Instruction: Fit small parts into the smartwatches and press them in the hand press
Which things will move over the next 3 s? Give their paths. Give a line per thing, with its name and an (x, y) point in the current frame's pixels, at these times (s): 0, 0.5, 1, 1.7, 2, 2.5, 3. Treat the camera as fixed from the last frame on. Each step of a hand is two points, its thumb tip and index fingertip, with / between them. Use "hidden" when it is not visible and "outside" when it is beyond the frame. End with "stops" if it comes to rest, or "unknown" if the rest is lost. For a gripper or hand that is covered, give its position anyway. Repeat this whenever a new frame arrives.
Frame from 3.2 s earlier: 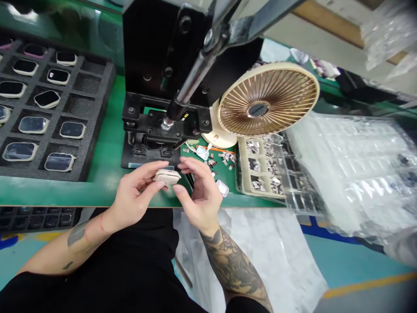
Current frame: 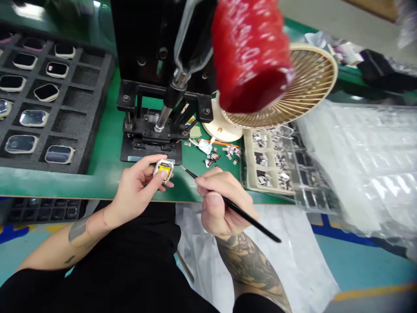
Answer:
black tweezers: (231, 205) (205, 181) (223, 184) outside (215, 172) (186, 177) (186, 177)
left hand: (168, 173)/(167, 158) (167, 174)/(167, 159) (162, 168)/(161, 153) (161, 170)/(158, 152) (164, 172)/(162, 165) (166, 174)/(165, 165) (172, 180)/(166, 158)
right hand: (203, 193)/(198, 180) (183, 175)/(182, 170) (206, 181)/(206, 175) outside (212, 186)/(201, 178) (227, 190)/(226, 176) (200, 233)/(209, 217)

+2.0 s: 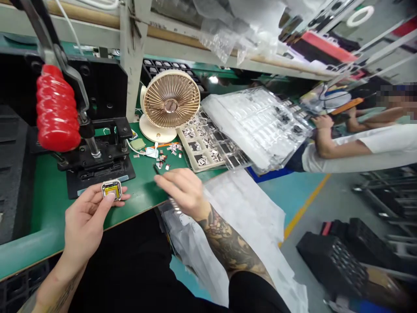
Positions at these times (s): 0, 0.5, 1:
black tweezers: (158, 172) (142, 186) (142, 186)
left hand: (115, 191)/(114, 185) (117, 193)/(115, 185) (124, 195)/(114, 177)
right hand: (161, 185)/(150, 182) (178, 182)/(174, 171) (177, 229)/(178, 211)

